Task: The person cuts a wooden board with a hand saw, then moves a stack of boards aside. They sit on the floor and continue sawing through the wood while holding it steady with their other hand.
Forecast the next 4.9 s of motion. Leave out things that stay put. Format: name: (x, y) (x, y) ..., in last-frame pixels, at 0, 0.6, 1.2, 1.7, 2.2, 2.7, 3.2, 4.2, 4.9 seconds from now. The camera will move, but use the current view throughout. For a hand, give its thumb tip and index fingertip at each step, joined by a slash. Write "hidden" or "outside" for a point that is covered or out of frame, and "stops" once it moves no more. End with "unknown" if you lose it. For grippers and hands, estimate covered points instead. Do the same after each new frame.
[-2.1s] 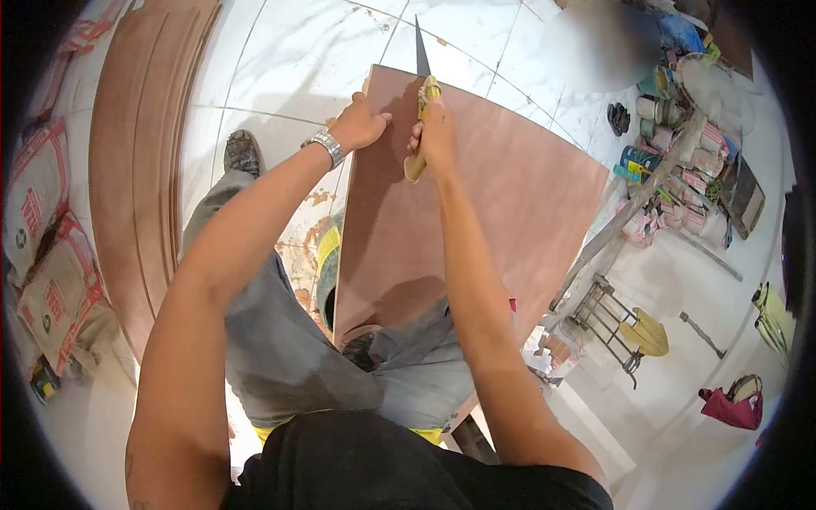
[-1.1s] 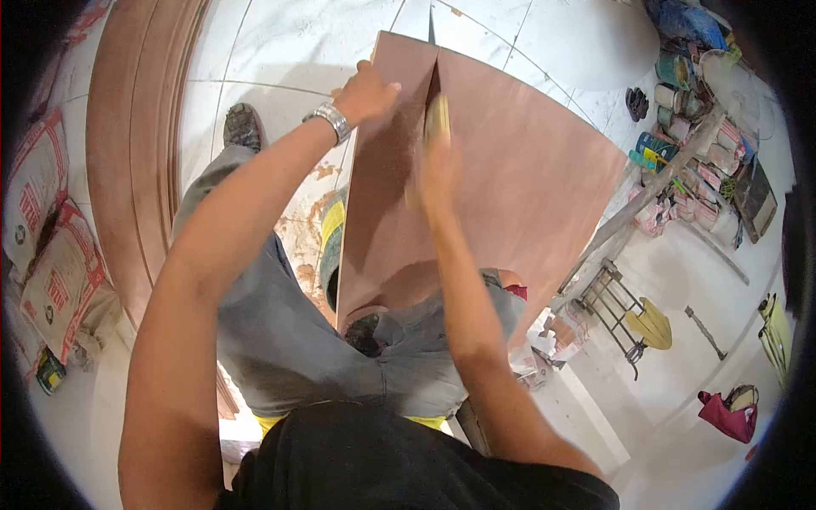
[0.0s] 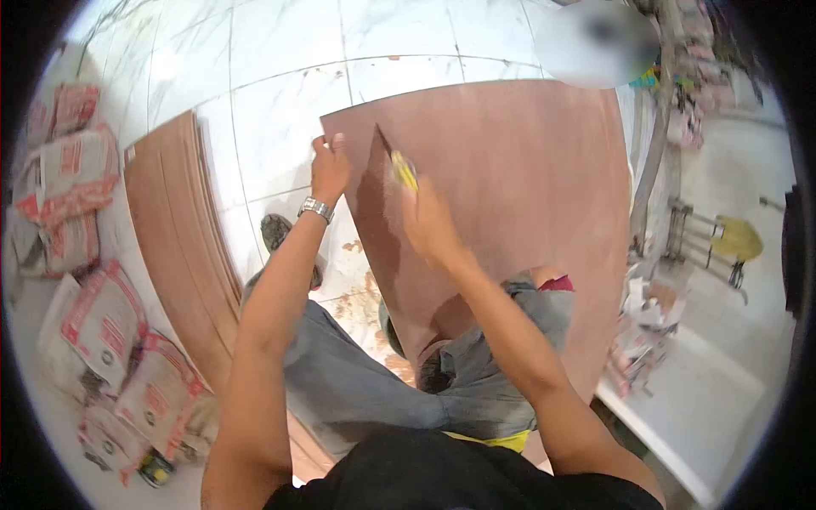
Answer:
hand saw with yellow handle: (399, 163) (425, 199) (381, 136) (381, 140) (379, 135) (382, 137) (379, 135) (429, 220) (421, 207)
left hand: (341, 138)/(324, 142) (340, 134)/(322, 140) (358, 154)/(333, 152) (357, 155)/(336, 155) (359, 158)/(333, 157) (358, 156)/(330, 156) (357, 155)/(331, 156) (364, 165)/(340, 162) (365, 165)/(340, 163)
right hand: (406, 190)/(413, 193) (433, 229)/(436, 217) (397, 159)/(404, 170) (402, 174)/(407, 181) (398, 174)/(402, 177) (396, 169)/(400, 170) (393, 169)/(398, 173) (441, 249)/(443, 242) (428, 221)/(429, 221)

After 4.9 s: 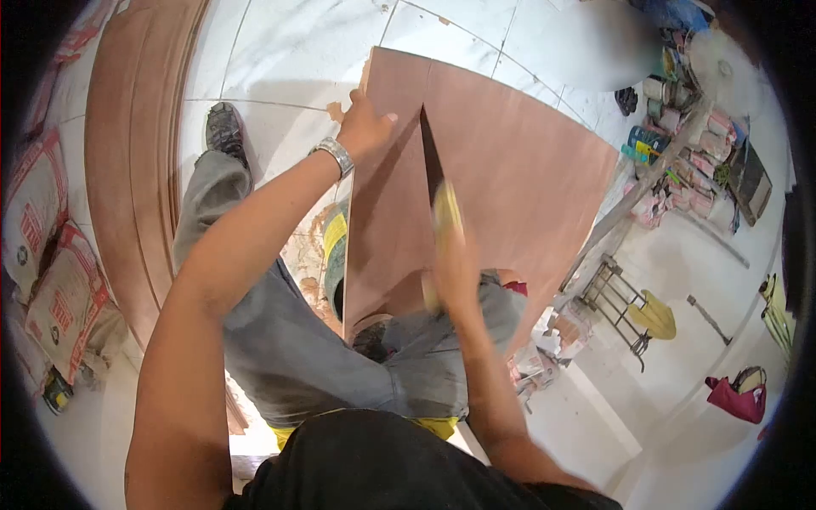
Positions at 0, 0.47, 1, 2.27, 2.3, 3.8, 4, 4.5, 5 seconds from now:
hand saw with yellow handle: (444, 191) (446, 234) (449, 253) (463, 244) (467, 257) (429, 91) (445, 216) (444, 221) (445, 243)
right hand: (449, 210)/(442, 207) (445, 261)/(442, 250) (449, 264)/(446, 243) (454, 280)/(462, 255) (459, 286)/(465, 267) (432, 134)/(424, 148) (448, 262)/(449, 240) (440, 255)/(445, 235) (443, 266)/(441, 242)

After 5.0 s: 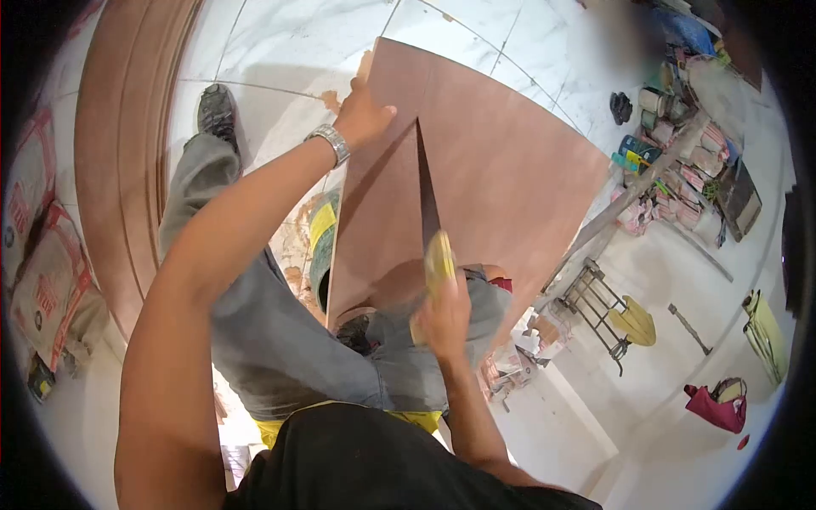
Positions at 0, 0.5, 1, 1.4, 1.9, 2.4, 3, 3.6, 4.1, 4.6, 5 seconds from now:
hand saw with yellow handle: (437, 240) (429, 113) (427, 102) (427, 129) (442, 237) (438, 242) (438, 243) (424, 128) (424, 116) (423, 119) (428, 108)
left hand: (392, 109)/(364, 92) (390, 108)/(362, 91) (391, 109)/(358, 86) (393, 109)/(361, 91) (393, 112)/(360, 88) (391, 111)/(360, 90) (391, 109)/(361, 88) (390, 111)/(359, 88) (391, 110)/(363, 89) (391, 108)/(360, 88) (382, 91)/(363, 100)
right hand: (434, 263)/(433, 239) (432, 147)/(423, 152) (433, 135)/(425, 142) (433, 169)/(427, 169) (445, 263)/(440, 244) (434, 267)/(436, 239) (434, 258)/(435, 230) (425, 171)/(423, 169) (429, 152)/(420, 156) (425, 158)/(420, 158) (415, 147)/(431, 143)

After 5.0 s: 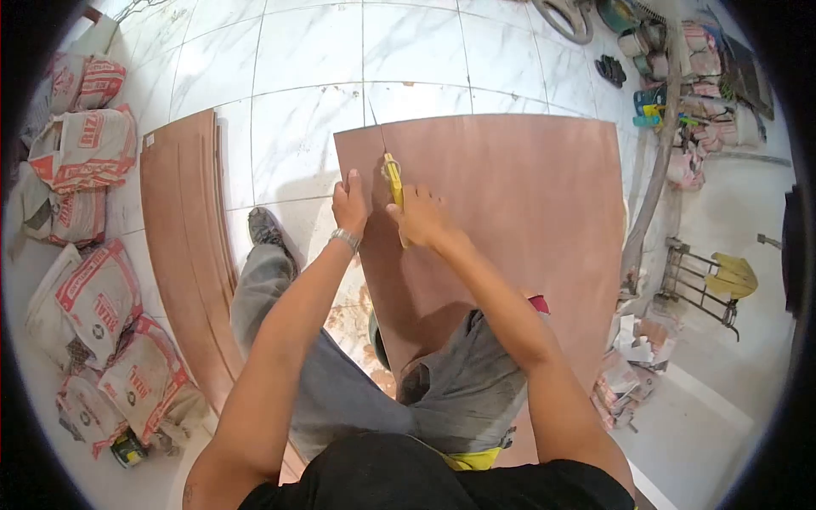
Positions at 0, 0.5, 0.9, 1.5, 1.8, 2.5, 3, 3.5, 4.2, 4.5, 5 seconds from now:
hand saw with yellow handle: (390, 167) (393, 169) (393, 169) (438, 259) (398, 184) (442, 275) (440, 278) (391, 163) (389, 162) (427, 246) (422, 237)
left hand: (355, 170)/(352, 183) (352, 168)/(340, 184) (352, 165)/(343, 181) (350, 167)/(347, 186) (351, 168)/(347, 187) (350, 170)/(351, 187) (349, 169)/(350, 186) (352, 170)/(351, 186) (349, 167)/(351, 183) (348, 146)/(348, 160) (355, 144)/(355, 159)
right hand: (392, 201)/(410, 193) (494, 189)/(479, 178) (442, 183)/(441, 163) (451, 284)/(443, 285) (408, 209)/(407, 219) (447, 286)/(441, 285) (447, 293)/(443, 283) (391, 175)/(397, 183) (392, 175)/(396, 178) (438, 267)/(438, 271) (430, 256)/(429, 257)

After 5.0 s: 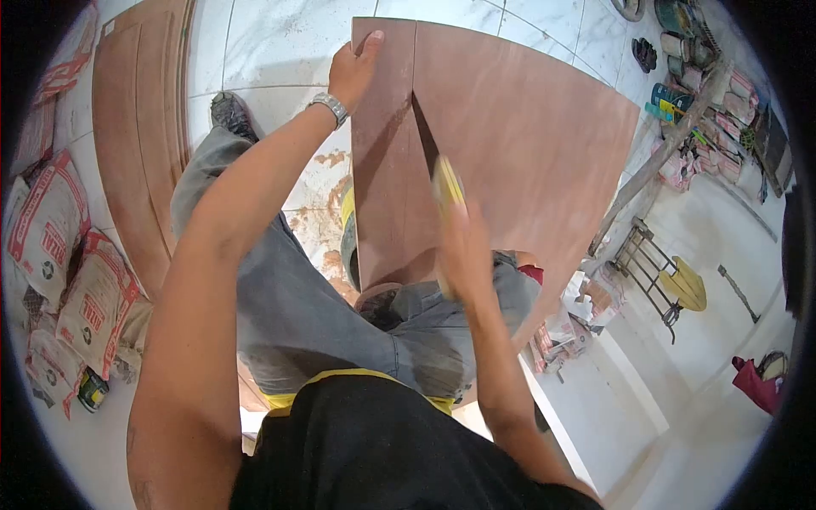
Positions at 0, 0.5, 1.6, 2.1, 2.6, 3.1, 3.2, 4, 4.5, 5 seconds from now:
hand saw with yellow handle: (444, 168) (441, 161) (452, 230) (433, 154) (416, 64) (419, 93) (417, 91) (449, 226) (419, 100) (417, 83)
right hand: (454, 197)/(446, 193) (450, 195)/(445, 191) (451, 219)/(449, 208) (445, 194)/(439, 198) (423, 83)/(417, 99) (425, 125)/(421, 135) (423, 110)/(414, 126) (449, 243)/(447, 236) (425, 132)/(421, 145) (428, 116)/(421, 130)

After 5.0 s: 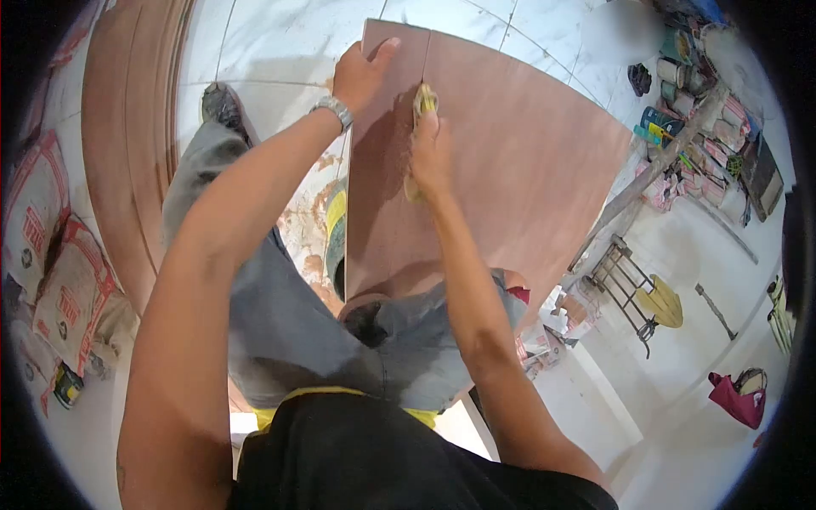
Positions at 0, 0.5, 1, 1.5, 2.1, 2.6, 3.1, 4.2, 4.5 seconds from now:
hand saw with yellow handle: (425, 96) (423, 105) (423, 106) (424, 105) (424, 107) (441, 167) (441, 166) (434, 169) (442, 232)
left hand: (397, 46)/(378, 54) (396, 48)/(375, 57) (398, 48)/(377, 57) (394, 45)/(376, 57) (383, 35)/(363, 46) (380, 43)/(359, 62) stops
right hand: (432, 131)/(422, 144) (428, 140)/(420, 148) (428, 140)/(423, 147) (424, 125)/(421, 134) (415, 124)/(422, 131) (445, 197)/(437, 189) (450, 200)/(439, 191) (438, 195)/(432, 194) (448, 262)/(440, 250)

